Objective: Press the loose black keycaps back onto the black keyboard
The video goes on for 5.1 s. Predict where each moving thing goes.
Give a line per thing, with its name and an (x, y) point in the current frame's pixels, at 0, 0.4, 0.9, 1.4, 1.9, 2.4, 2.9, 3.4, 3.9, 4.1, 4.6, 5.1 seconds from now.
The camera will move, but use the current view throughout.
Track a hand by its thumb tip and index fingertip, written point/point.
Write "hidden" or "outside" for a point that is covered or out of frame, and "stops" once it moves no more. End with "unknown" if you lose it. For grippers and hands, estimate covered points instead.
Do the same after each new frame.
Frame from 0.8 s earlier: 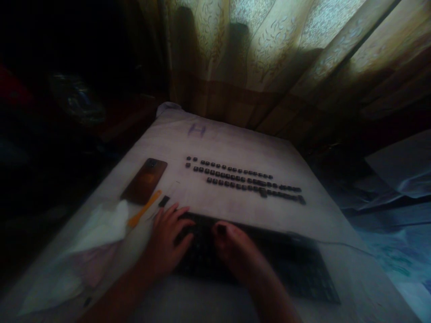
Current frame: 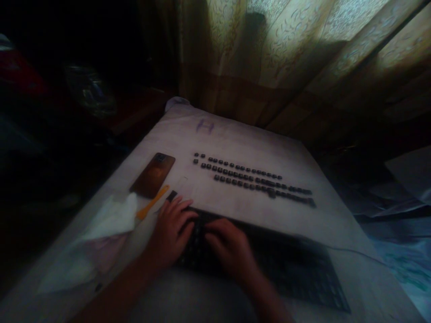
black keycap: (205, 231) (208, 231) (209, 229) (183, 229) (202, 231) (204, 232) (205, 240) (204, 241) (205, 238) (208, 234) (212, 231) (206, 230)
left hand: (189, 221)/(196, 218) (204, 239)/(206, 228) (175, 204)/(178, 202) (170, 200)/(173, 198) (195, 235)/(206, 225) (198, 236)/(202, 228) (199, 240)/(207, 243) (199, 242)/(205, 244) (200, 242)/(202, 244) (199, 241)/(201, 244) (189, 224)/(191, 229) (186, 217)/(187, 219)
right hand: (209, 236)/(203, 232) (212, 237)/(208, 235) (214, 231)/(207, 231) (187, 230)/(183, 233) (203, 230)/(202, 235) (204, 231)/(203, 239) (212, 243)/(199, 232) (207, 244)/(199, 238) (209, 243)/(199, 238) (213, 239)/(207, 238) (214, 236)/(208, 235) (210, 235)/(205, 234)

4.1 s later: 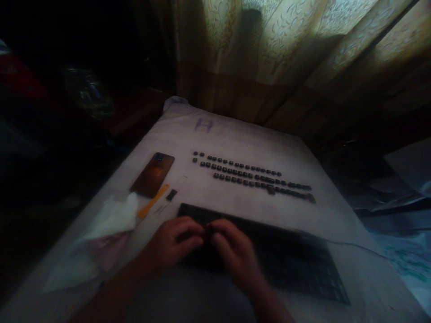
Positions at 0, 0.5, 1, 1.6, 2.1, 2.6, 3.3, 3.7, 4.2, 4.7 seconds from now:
left hand: (200, 238)/(202, 241) (189, 221)/(191, 226) (186, 215)/(188, 217) (187, 217)/(189, 220) (189, 220)/(192, 220) (198, 238)/(204, 237) (199, 238)/(204, 238) (200, 237)/(205, 238) (196, 237)/(204, 238) (195, 236)/(204, 237)

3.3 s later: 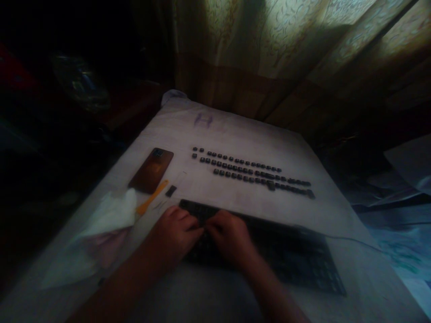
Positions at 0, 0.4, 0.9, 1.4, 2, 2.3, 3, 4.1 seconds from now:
black keycap: (215, 171) (215, 171) (215, 171) (215, 171) (215, 171) (215, 171) hidden (217, 227)
left hand: (199, 234)/(204, 234) (200, 233)/(205, 233) (196, 233)/(205, 233) (196, 232)/(205, 233) (194, 215)/(199, 214) (204, 188)/(204, 183) unknown
right hand: (211, 226)/(203, 229) (211, 226)/(204, 228) (212, 225)/(204, 228) (212, 223)/(204, 224) (254, 210)/(245, 210) (268, 209)/(256, 208) (269, 209)/(257, 210) (222, 232)/(215, 228)

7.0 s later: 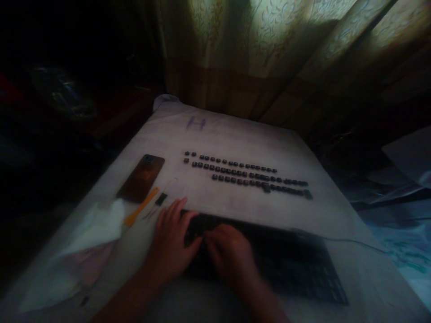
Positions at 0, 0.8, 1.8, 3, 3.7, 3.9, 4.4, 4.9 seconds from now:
black keycap: (215, 177) (215, 177) (213, 177) (216, 235) (210, 240) (210, 241) hidden hidden
left hand: (191, 234)/(196, 216) (180, 218)/(187, 213) (178, 213)/(184, 212) (183, 215)/(188, 215) (200, 249)/(209, 248) stops
right hand: (211, 239)/(203, 241) (212, 238)/(203, 242) (216, 177)/(216, 178) (219, 241)/(213, 236) (217, 241)/(212, 241) (217, 241)/(211, 241) (217, 241)/(209, 238) (215, 243)/(208, 236)

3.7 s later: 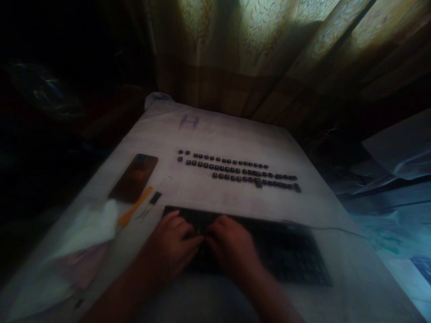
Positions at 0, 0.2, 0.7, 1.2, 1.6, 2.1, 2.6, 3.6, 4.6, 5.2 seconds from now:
brown smartphone: (134, 178) (134, 178) (134, 178) (134, 178) (134, 178) (138, 173) (139, 171) hidden (142, 161) (129, 169)
left hand: (194, 244)/(203, 243) (193, 243)/(204, 241) (194, 243)/(206, 241) (195, 243)/(205, 241) (195, 243)/(205, 242) (152, 190)/(145, 178) (149, 177)/(133, 171) unknown

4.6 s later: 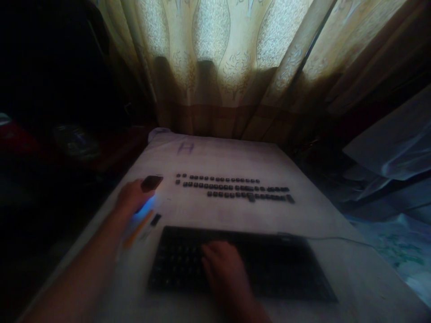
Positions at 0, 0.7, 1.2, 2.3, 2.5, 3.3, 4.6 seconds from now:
black keycap: (209, 194) (209, 194) (209, 194) (209, 194) (209, 194) (214, 207) (217, 214)
brown smartphone: (146, 188) (135, 196) stops
left hand: (153, 189)/(145, 183) (162, 204)/(166, 198) (163, 233)/(166, 219) (170, 224)/(175, 219) (171, 224)/(176, 220) (172, 225)/(178, 222) (176, 227)/(180, 224)
right hand: (207, 257)/(200, 250) (204, 256)/(201, 251) (277, 225)/(273, 220) (222, 204)/(218, 205) (212, 195)/(210, 194) (216, 210)/(212, 207) (218, 217)/(215, 215)

